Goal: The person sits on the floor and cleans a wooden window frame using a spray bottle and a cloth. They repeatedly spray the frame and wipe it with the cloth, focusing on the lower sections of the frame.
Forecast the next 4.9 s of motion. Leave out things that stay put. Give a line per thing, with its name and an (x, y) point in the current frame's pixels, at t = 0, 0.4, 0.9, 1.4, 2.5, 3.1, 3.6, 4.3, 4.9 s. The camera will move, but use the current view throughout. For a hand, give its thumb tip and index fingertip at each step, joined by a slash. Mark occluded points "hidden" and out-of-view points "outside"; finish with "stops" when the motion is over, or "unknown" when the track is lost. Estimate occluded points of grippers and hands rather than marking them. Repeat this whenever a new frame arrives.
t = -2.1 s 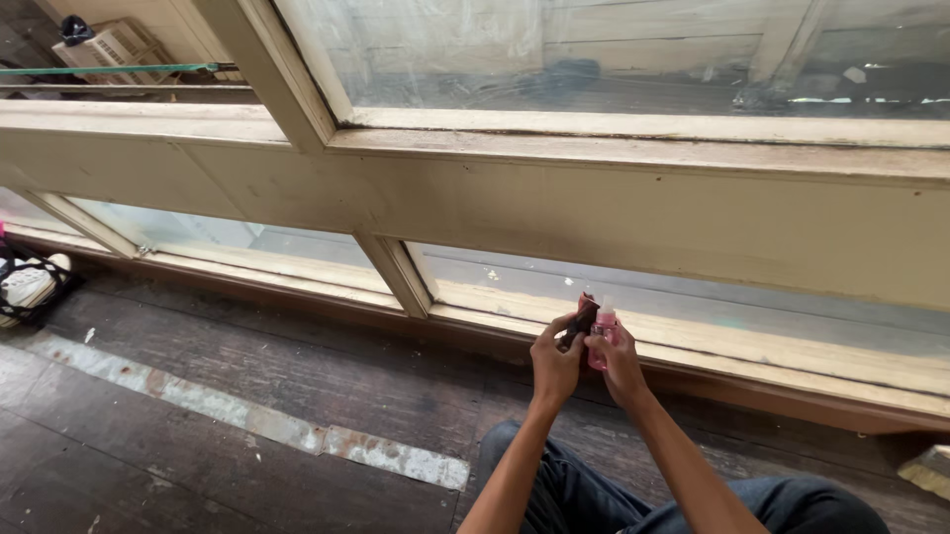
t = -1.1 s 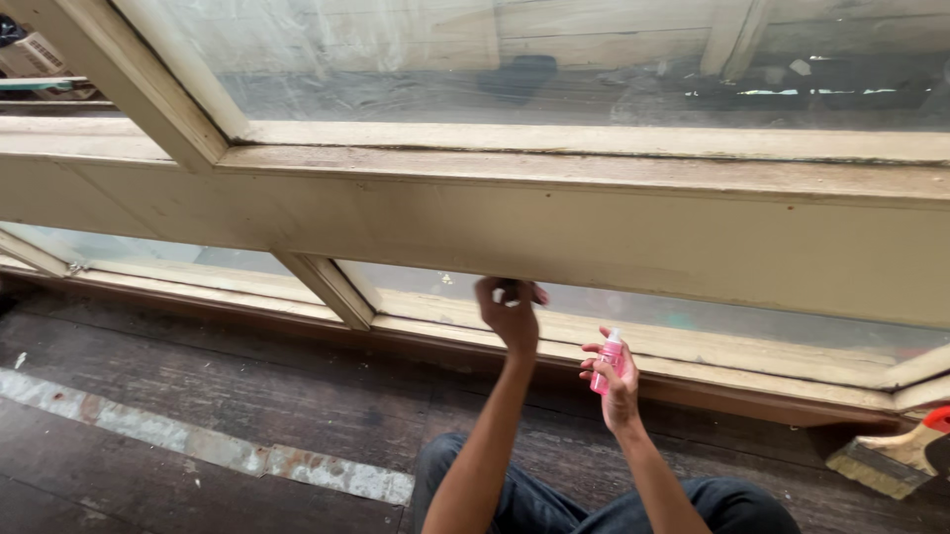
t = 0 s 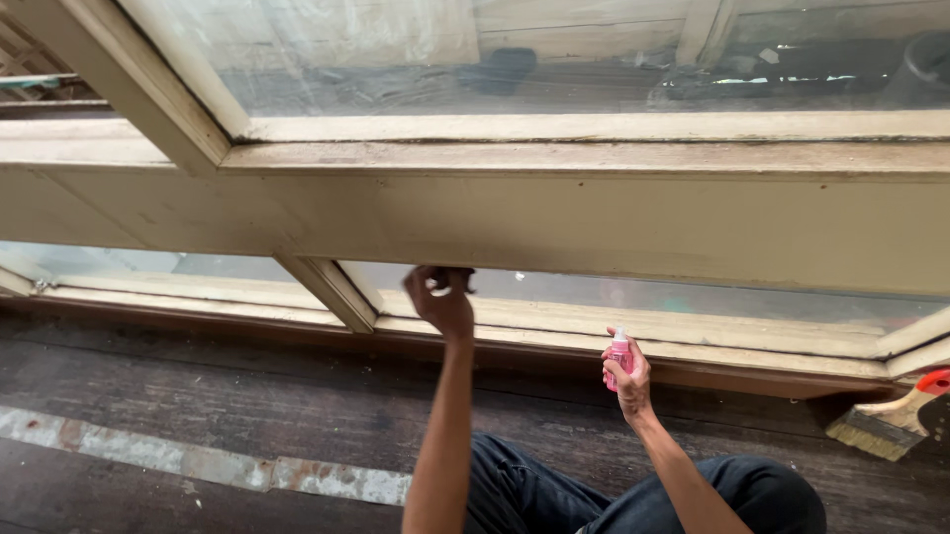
dark brown cloth: (447, 277) (484, 277) (635, 292) (504, 287) (617, 301) (516, 301) (485, 307) (605, 318) (473, 317)
small pink spray bottle: (617, 359) (619, 358) (629, 362) (620, 361) (645, 351) (623, 340) (641, 335) (668, 342) (657, 345)
left hand: (454, 266)/(441, 265) (487, 271)/(474, 270) (640, 299)/(628, 290) (512, 284)/(496, 282) (626, 296)/(612, 300) (524, 291)/(512, 301) (491, 303)/(484, 310) (614, 311)/(599, 316) (477, 309)/(470, 321)
right hand: (605, 362)/(609, 329) (607, 356)/(612, 325) (614, 349)/(616, 333) (607, 360)/(612, 331) (632, 344)/(642, 322) (609, 340)/(619, 313) (627, 336)/(632, 311) (654, 339)/(663, 317) (643, 341)/(649, 321)

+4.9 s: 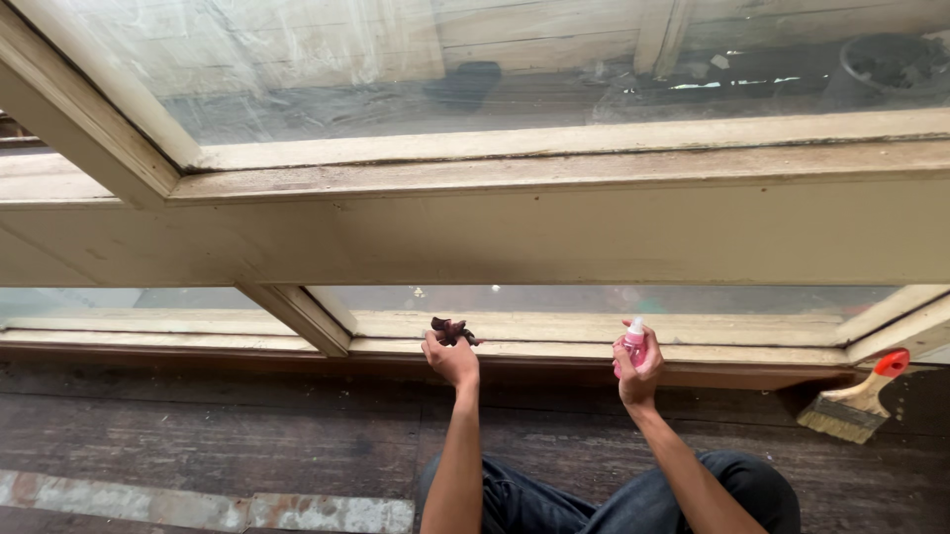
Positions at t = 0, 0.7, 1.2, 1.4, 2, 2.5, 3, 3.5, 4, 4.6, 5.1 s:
dark brown cloth: (451, 331) (617, 335) (545, 327) (480, 317) (556, 312) (540, 298) (454, 291) (568, 292) (626, 297) (459, 293) (497, 292)
left hand: (454, 323)/(448, 335) (624, 343)/(615, 335) (554, 317)/(542, 329) (485, 309)/(476, 321) (571, 313)/(553, 315) (550, 295)/(540, 286) (460, 286)/(446, 281) (575, 282)/(563, 274) (627, 299)/(616, 275) (465, 286)/(453, 285) (502, 292)/(493, 290)
right hand: (619, 343)/(624, 323) (634, 340)/(645, 318) (631, 342)/(638, 320) (623, 343)/(630, 322) (623, 342)/(631, 322) (622, 342)/(628, 324) (616, 346)/(620, 324) (614, 345)/(619, 324) (621, 348)/(627, 327) (612, 348)/(617, 326) (605, 350)/(608, 328)

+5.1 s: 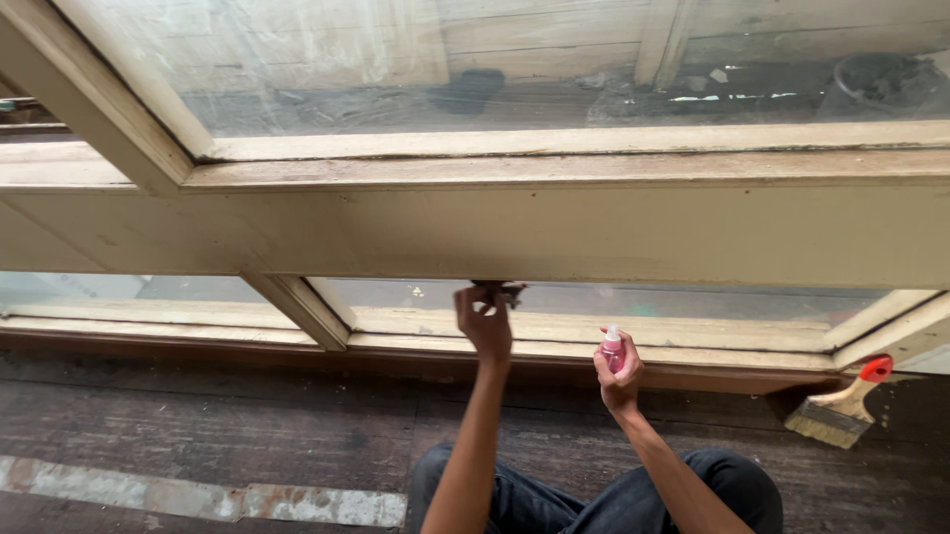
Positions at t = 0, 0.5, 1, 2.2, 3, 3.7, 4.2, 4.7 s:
dark brown cloth: (494, 292) (586, 304) (541, 306) (592, 345) (466, 338) (560, 336) (527, 322) (421, 327)
small pink spray bottle: (612, 352) (613, 341) (603, 341) (631, 347) (584, 354) (609, 351) (599, 350) (545, 359)
left hand: (499, 292)/(490, 290) (594, 310)/(578, 305) (538, 317)/(534, 305) (578, 347)/(584, 341) (467, 337)/(459, 332) (565, 338)/(551, 331) (535, 317)/(524, 324) (430, 324)/(418, 324)
right hand: (598, 352)/(602, 331) (598, 339)/(606, 315) (591, 345)/(598, 315) (619, 344)/(629, 318) (571, 356)/(575, 327) (595, 350)/(603, 324) (585, 348)/(593, 321) (530, 355)/(537, 326)

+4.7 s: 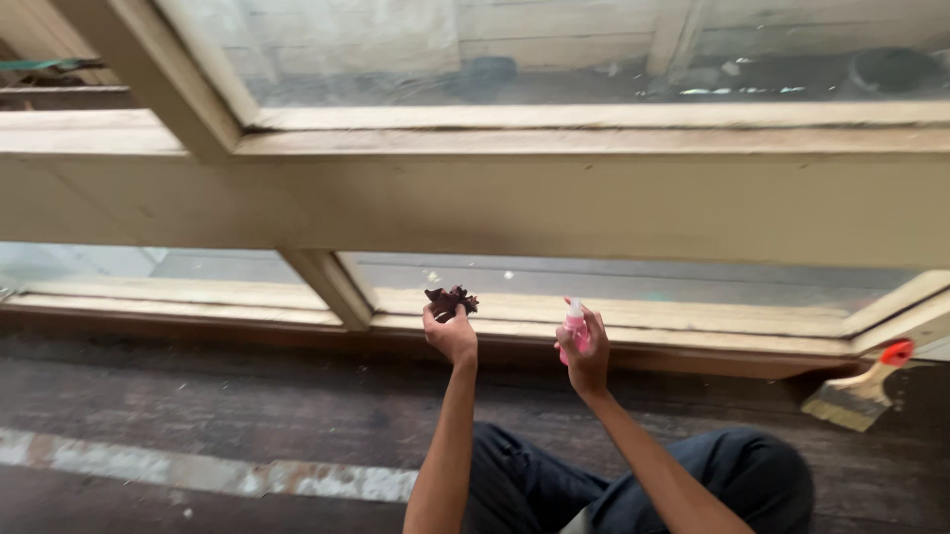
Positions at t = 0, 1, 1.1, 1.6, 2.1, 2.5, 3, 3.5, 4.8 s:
dark brown cloth: (450, 303) (377, 388) (384, 381) (422, 352) (432, 342) (444, 336) (438, 336) (422, 337) (523, 261)
small pink spray bottle: (574, 331) (465, 337) (466, 331) (476, 294) (482, 282) (491, 285) (480, 286) (525, 298) (563, 330)
left hand: (459, 300)/(446, 300) (388, 385)/(378, 382) (392, 380)/(382, 377) (424, 351)/(418, 347) (438, 343)/(432, 340) (452, 338)/(444, 332) (445, 339)/(437, 334) (432, 337)/(423, 336) (531, 260)/(519, 247)
right hand: (560, 327)/(567, 300) (447, 338)/(460, 297) (450, 330)/(461, 292) (459, 295)/(472, 259) (468, 281)/(478, 247) (478, 282)/(492, 249) (467, 284)/(477, 253) (510, 292)/(520, 264) (552, 331)/(562, 302)

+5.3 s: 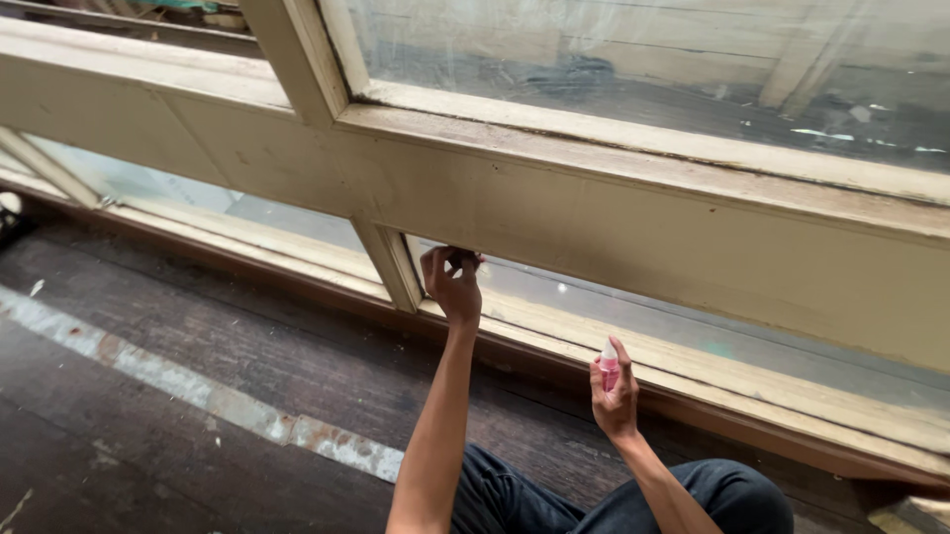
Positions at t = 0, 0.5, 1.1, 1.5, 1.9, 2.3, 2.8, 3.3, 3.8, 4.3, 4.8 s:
dark brown cloth: (462, 260) (588, 295) (461, 264) (479, 266) (617, 314) (482, 283) (561, 310) (529, 302) (488, 292) (612, 336) (509, 306)
small pink spray bottle: (609, 368) (606, 367) (608, 369) (608, 369) (609, 372) (613, 362) (624, 339) (630, 341) (637, 341) (647, 344) (624, 359)
left hand: (467, 252)/(459, 248) (598, 290)/(581, 285) (468, 265)/(458, 261) (487, 267)/(477, 265) (619, 321)/(607, 310) (482, 278)/(484, 277) (571, 316)/(557, 307) (537, 300)/(526, 294) (496, 294)/(483, 292) (611, 346)/(610, 328) (517, 299)/(504, 298)
right hand: (595, 365)/(614, 337) (592, 365)/(611, 337) (593, 368)/(614, 338) (593, 366)/(614, 338) (594, 362)/(617, 336) (597, 361)/(618, 332) (608, 334)/(632, 308) (613, 336)/(637, 309) (620, 336)/(644, 308) (631, 339)/(657, 312) (608, 352)/(629, 325)

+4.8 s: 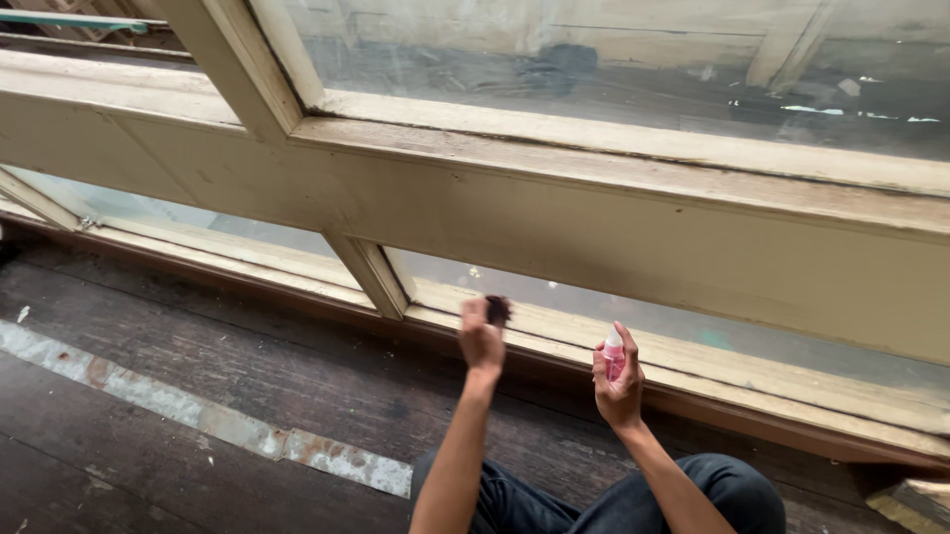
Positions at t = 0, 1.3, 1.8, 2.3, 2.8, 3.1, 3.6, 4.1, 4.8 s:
dark brown cloth: (496, 310) (481, 295) (496, 300) (580, 331) (470, 310) (486, 317) (580, 346) (526, 320) (571, 315)
left hand: (504, 302)/(490, 302) (489, 292)/(478, 291) (504, 302)/(486, 298) (589, 326)/(577, 327) (473, 310)/(464, 310) (492, 319)/(476, 314) (589, 343)/(577, 342) (526, 325)/(517, 322) (578, 312)/(568, 307)

